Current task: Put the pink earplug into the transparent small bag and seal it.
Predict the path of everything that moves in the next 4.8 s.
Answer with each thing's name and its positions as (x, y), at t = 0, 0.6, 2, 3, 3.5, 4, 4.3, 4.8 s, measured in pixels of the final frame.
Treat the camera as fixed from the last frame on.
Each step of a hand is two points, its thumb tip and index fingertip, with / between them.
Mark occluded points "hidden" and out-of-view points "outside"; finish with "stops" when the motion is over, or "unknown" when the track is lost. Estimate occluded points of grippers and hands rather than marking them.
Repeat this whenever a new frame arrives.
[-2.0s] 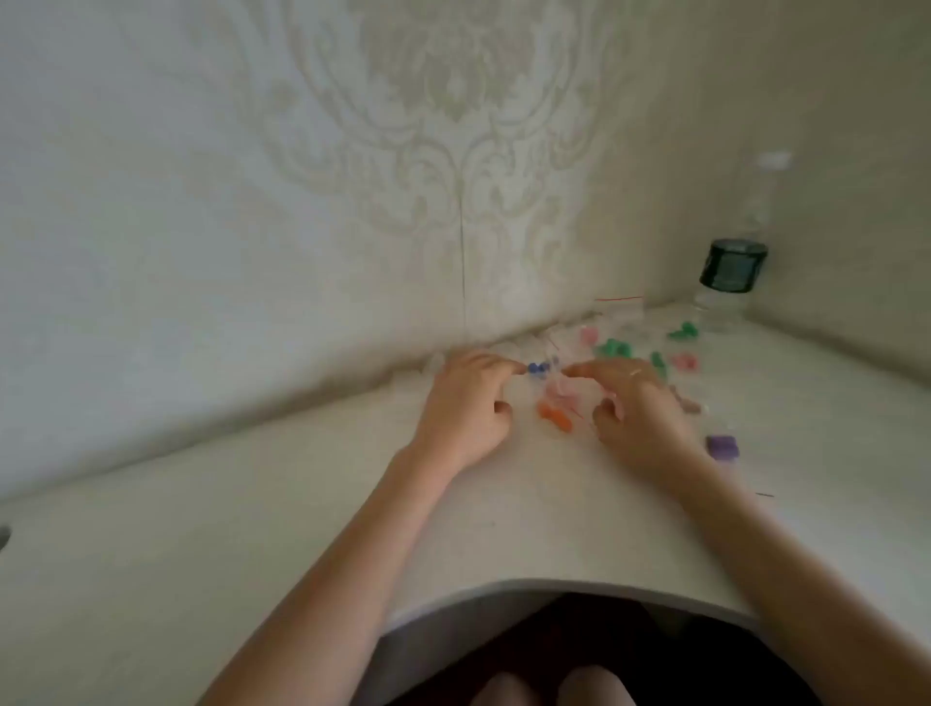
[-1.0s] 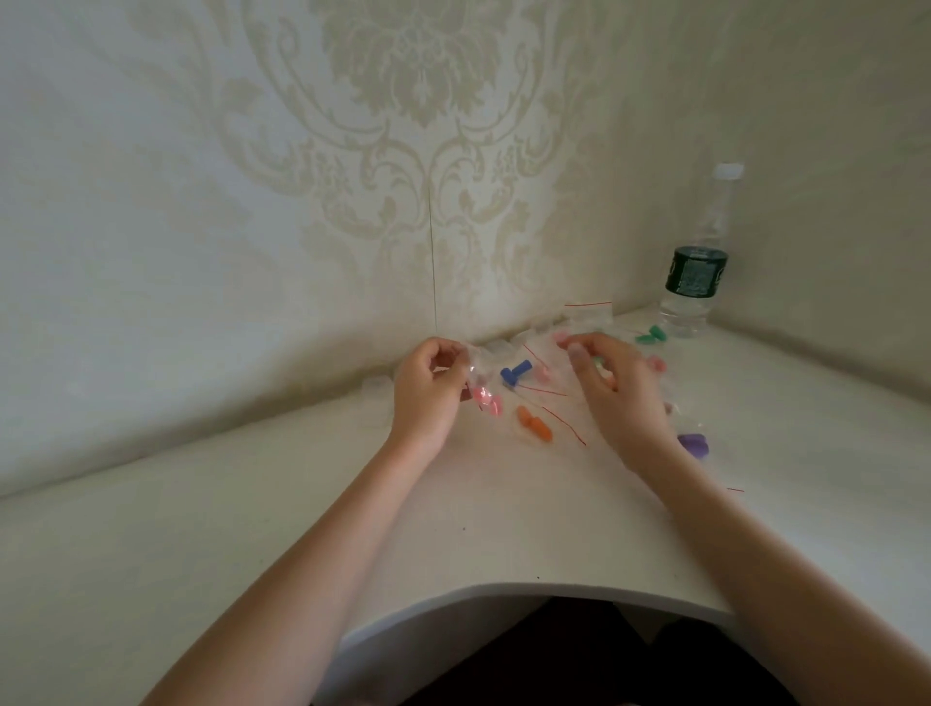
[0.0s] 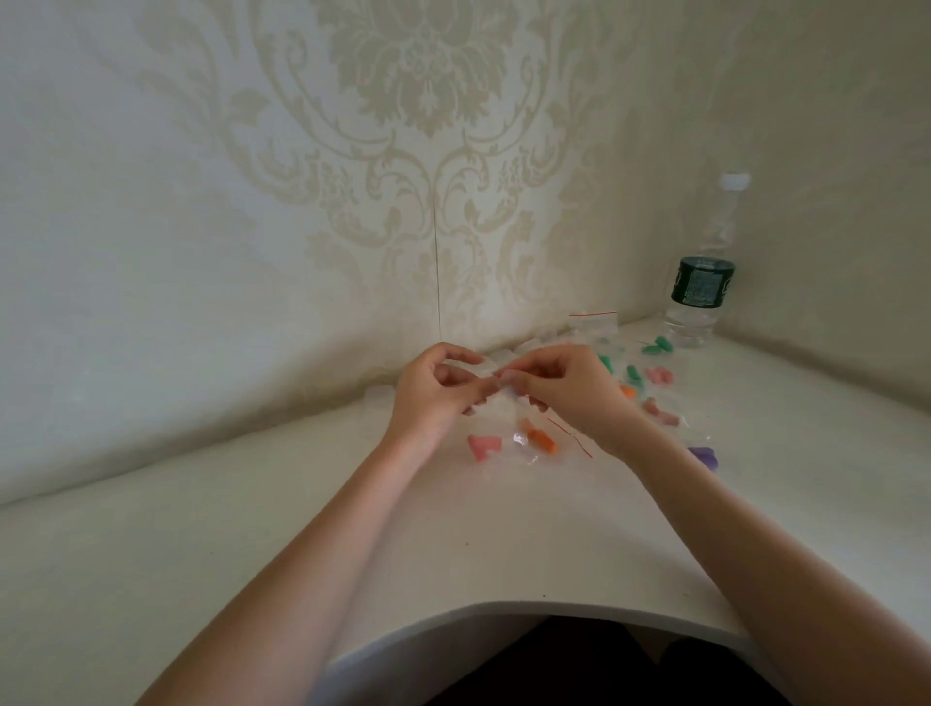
small clear zip bag with red seal: (503, 424) (479, 401) (510, 383) (504, 365) (504, 383) (507, 392) stops
pink foam earplug: (477, 448) (451, 412) hidden hidden (501, 399) (486, 409) (489, 406) (503, 405)
pink foam earplug: (490, 443) (468, 421) hidden hidden hidden hidden (498, 408) (511, 401)
left hand: (504, 378)/(482, 365) (477, 363)/(462, 349) (502, 374)/(503, 397) (499, 364)/(504, 397) (488, 356)/(477, 401) (526, 407)/(505, 340) (504, 421)/(480, 340) (437, 436)/(439, 392)
right hand: (506, 373)/(500, 369) (511, 362)/(503, 365) (525, 372)/(523, 376) (515, 368)/(513, 379) (535, 375)/(512, 376) (531, 384)/(515, 406) (539, 393)/(506, 382) (545, 388)/(514, 389)

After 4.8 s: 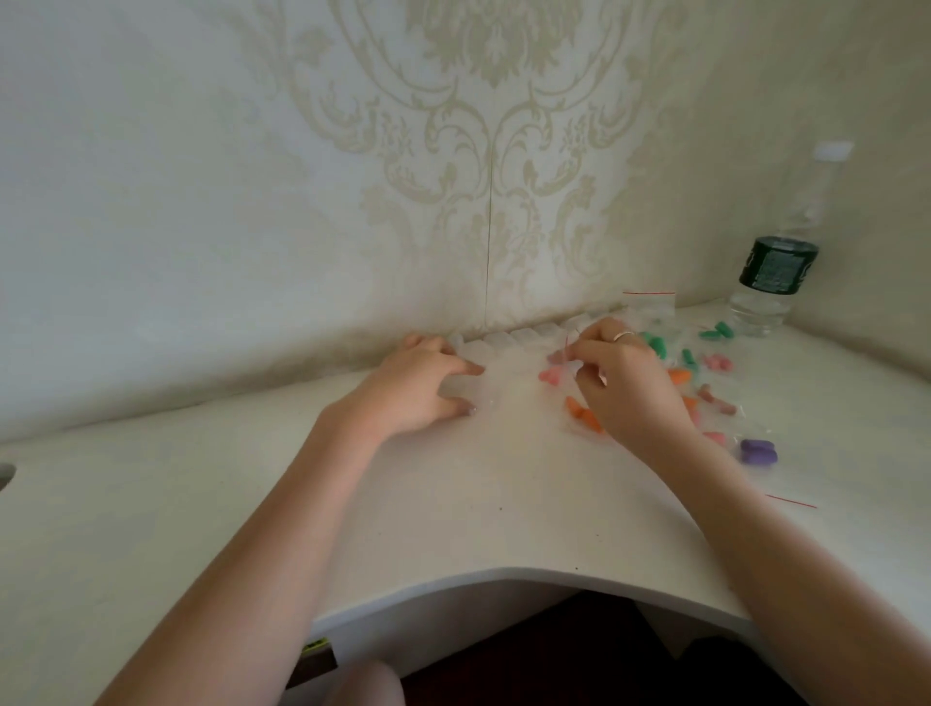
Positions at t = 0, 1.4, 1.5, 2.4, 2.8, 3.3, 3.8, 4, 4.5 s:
small clear zip bag with red seal: (556, 367) (547, 358) (543, 359) (479, 356) (492, 366) stops
pink foam earplug: (547, 377) (520, 363) (519, 362) (541, 361) (538, 363) (510, 345) hidden hidden hidden
pink foam earplug: (556, 374) (533, 361) (529, 358) (561, 353) (557, 354) (536, 347) hidden hidden hidden
small clear plastic case: (518, 433) (518, 433) (518, 433) (518, 433) (518, 433) (518, 433) (518, 433) (518, 433) (520, 375)
left hand: (476, 403)/(481, 360) (518, 365)/(504, 341) (516, 363)/(494, 341) (443, 347)/(447, 330) (477, 354)/(496, 346) (515, 346)/(502, 348) (521, 346)/(538, 346) (467, 343)/(496, 356) (525, 359)/(518, 391)
right hand: (593, 364)/(559, 362) (547, 362)/(527, 361) (529, 363)/(520, 360) (557, 353)/(550, 349) (552, 356)/(547, 350) (537, 351)/(533, 346) (528, 353)/(535, 352) (494, 455)/(487, 397) (506, 392)/(517, 353)

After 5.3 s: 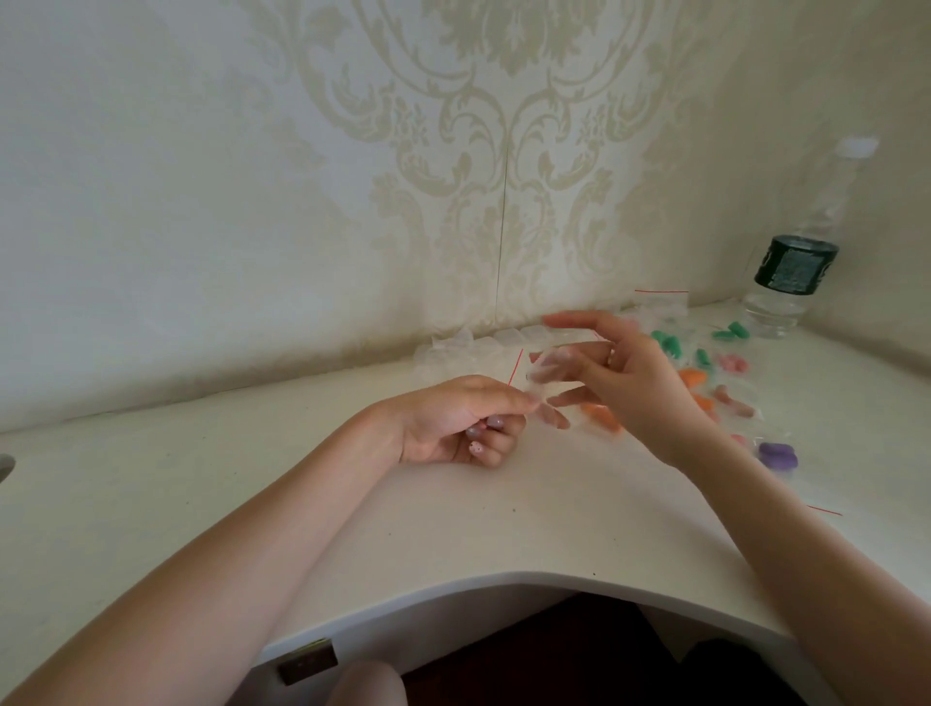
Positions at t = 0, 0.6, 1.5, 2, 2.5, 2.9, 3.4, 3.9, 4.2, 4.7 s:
pink foam earplug: hidden (484, 403) hidden hidden hidden (507, 415) (519, 395) (529, 415) (530, 424) (532, 427)
pink foam earplug: hidden hidden hidden (552, 373) (557, 425) (553, 431) (546, 425) (545, 426) (545, 421) (547, 417)
small clear plastic case: (544, 381) (543, 434) (545, 438) (545, 438) (553, 443) (549, 445) (549, 434) stops
left hand: (545, 404)/(563, 428) (539, 443)/(507, 426) (499, 404)/(550, 369) (513, 359)/(497, 371) (537, 416)/(538, 431) (543, 445)/(537, 435) (521, 397)/(525, 380) (522, 415)/(543, 414) stops
right hand: (558, 354)/(545, 333) (530, 386)/(536, 393) (516, 385)/(518, 383) (548, 359)/(543, 357) (539, 447)/(547, 435) (544, 433)/(545, 433) (546, 426)/(537, 421) (537, 428)/(536, 419) (531, 427)/(535, 407) (536, 424)/(535, 406)

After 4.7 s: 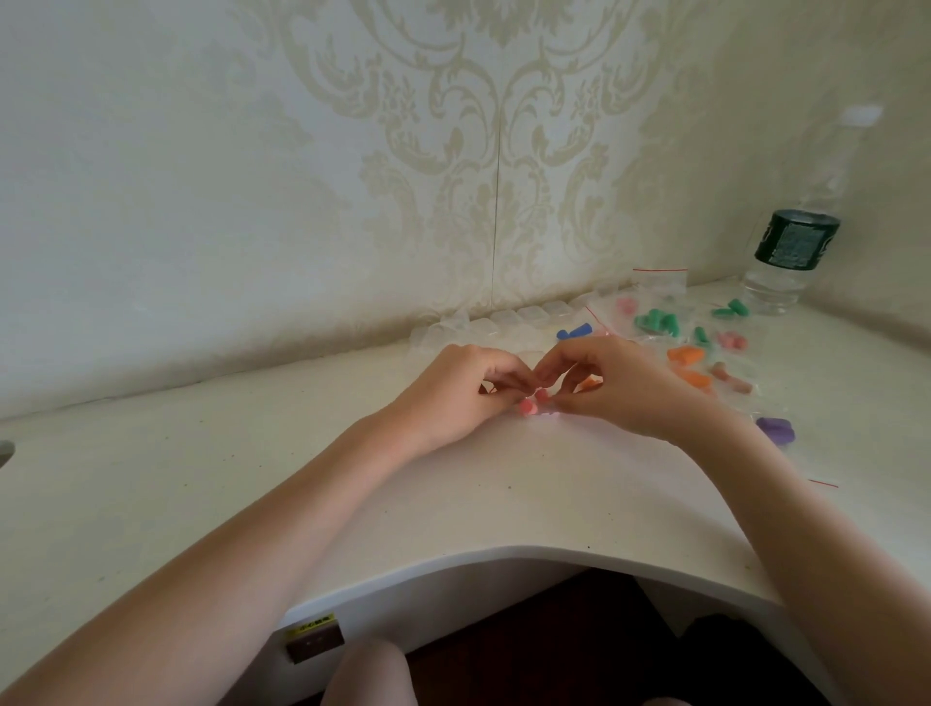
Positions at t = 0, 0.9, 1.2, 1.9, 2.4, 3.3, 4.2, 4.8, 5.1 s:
pink foam earplug: (528, 406) (531, 402) (531, 405) (535, 405) (537, 410) (536, 400) (538, 395) (541, 397) (561, 407)
pink foam earplug: (543, 396) (543, 402) (543, 401) (548, 406) (551, 408) (555, 406) (549, 402) (552, 398) (575, 406)
small clear plastic case: (541, 408) (540, 407) (540, 409) (545, 406) (549, 411) (550, 407) (547, 406) (547, 402) (568, 409)
left hand: (520, 393)/(543, 390) (525, 386)/(527, 377) (538, 400)/(544, 393) (545, 425)/(538, 390) (544, 420)/(546, 401) (563, 415)/(538, 398) (551, 406)/(523, 366) (548, 409)/(550, 383) (543, 412)/(512, 357)
right hand: (533, 403)/(531, 385) (533, 401)/(535, 386) (531, 406)/(541, 390) (549, 372)/(529, 355) (553, 369)/(542, 362) (555, 392)/(542, 385) (543, 384)/(550, 391) (572, 341)/(572, 331) (564, 333)/(547, 351)

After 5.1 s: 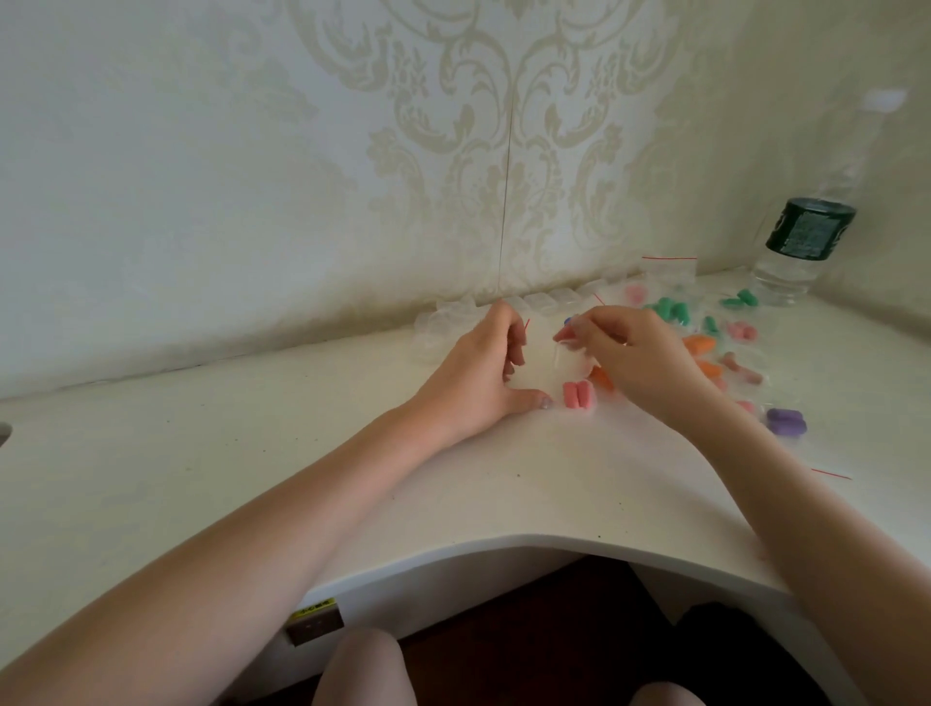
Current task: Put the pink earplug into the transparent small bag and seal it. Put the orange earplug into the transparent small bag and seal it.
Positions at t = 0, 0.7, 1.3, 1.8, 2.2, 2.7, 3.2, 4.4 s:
small clear zip bag with red seal: (493, 339) (493, 339) (493, 339) (493, 339) (806, 339) (819, 353) (830, 366) (830, 366)
pink foam earplug: (570, 395) (541, 388) (465, 294) (405, 309) hidden hidden hidden (396, 332)
pink foam earplug: (585, 395) (556, 388) (475, 295) (411, 310) hidden hidden hidden (408, 332)
small clear plastic case: (577, 397) (548, 388) (469, 294) (406, 305) (405, 340) hidden hidden (401, 331)
small clear plastic case: (432, 346) (432, 346) (432, 346) (432, 346) (432, 346) (432, 346) (430, 338) (527, 387)
zip bag with orange earplugs: (601, 378) (601, 378) (601, 378) (601, 378) (601, 378) (601, 378) (601, 378) (587, 359)
left hand: (551, 400)/(520, 344) (568, 400)/(552, 350) (464, 277)/(470, 282) (384, 276)/(401, 294) (390, 297)/(382, 325) (432, 318)/(424, 330) (421, 332)/(424, 325) (538, 401)/(545, 373)
right hand: (575, 320)/(556, 338) (544, 345)/(548, 353) (560, 315)/(565, 304) (488, 337)/(489, 303) (772, 308)/(809, 319) (813, 348)/(840, 318) (604, 321)/(592, 315) (583, 353)/(594, 351)

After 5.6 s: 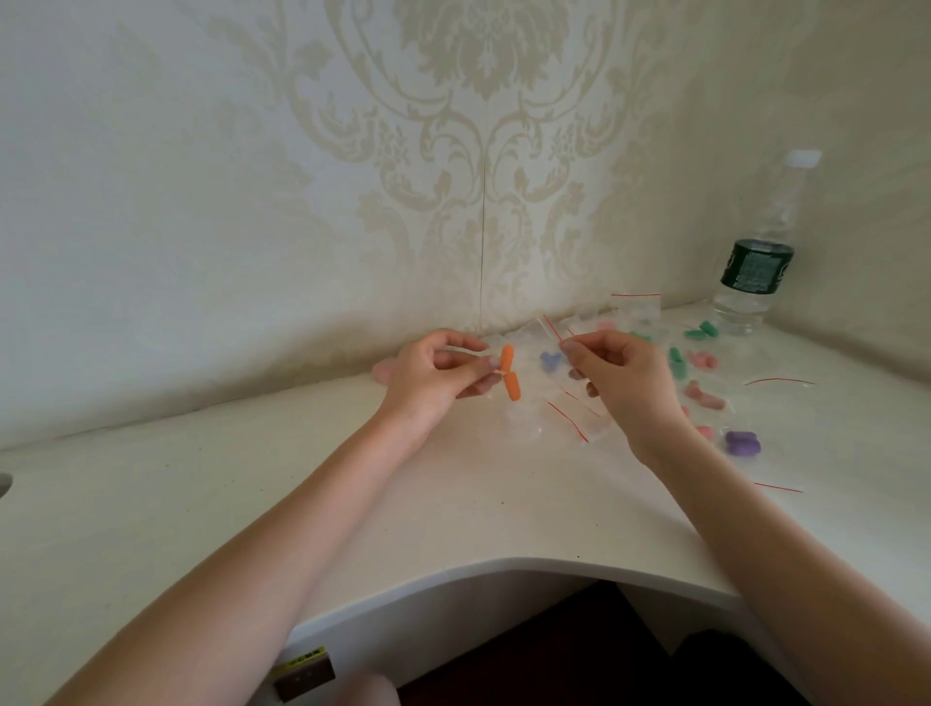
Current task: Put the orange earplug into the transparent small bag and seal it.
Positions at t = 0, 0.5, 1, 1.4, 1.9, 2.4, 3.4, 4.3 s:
zip bag with orange earplugs: (522, 367) (534, 321) (510, 358) (513, 361) (515, 361) (514, 365) (530, 358) (521, 359)
left hand: (495, 361)/(484, 350) (539, 360)/(520, 364) (513, 362)/(519, 379) (510, 352)/(515, 380) (506, 365)/(511, 383) (506, 359)/(505, 380) (518, 359)/(522, 375) (508, 371)/(514, 386)
right hand: (566, 343)/(561, 346) (551, 333)/(559, 339) (510, 368)/(525, 373) (509, 375)/(529, 381) (512, 374)/(529, 386) (521, 354)/(537, 372) (527, 349)/(538, 372) (523, 363)/(532, 378)

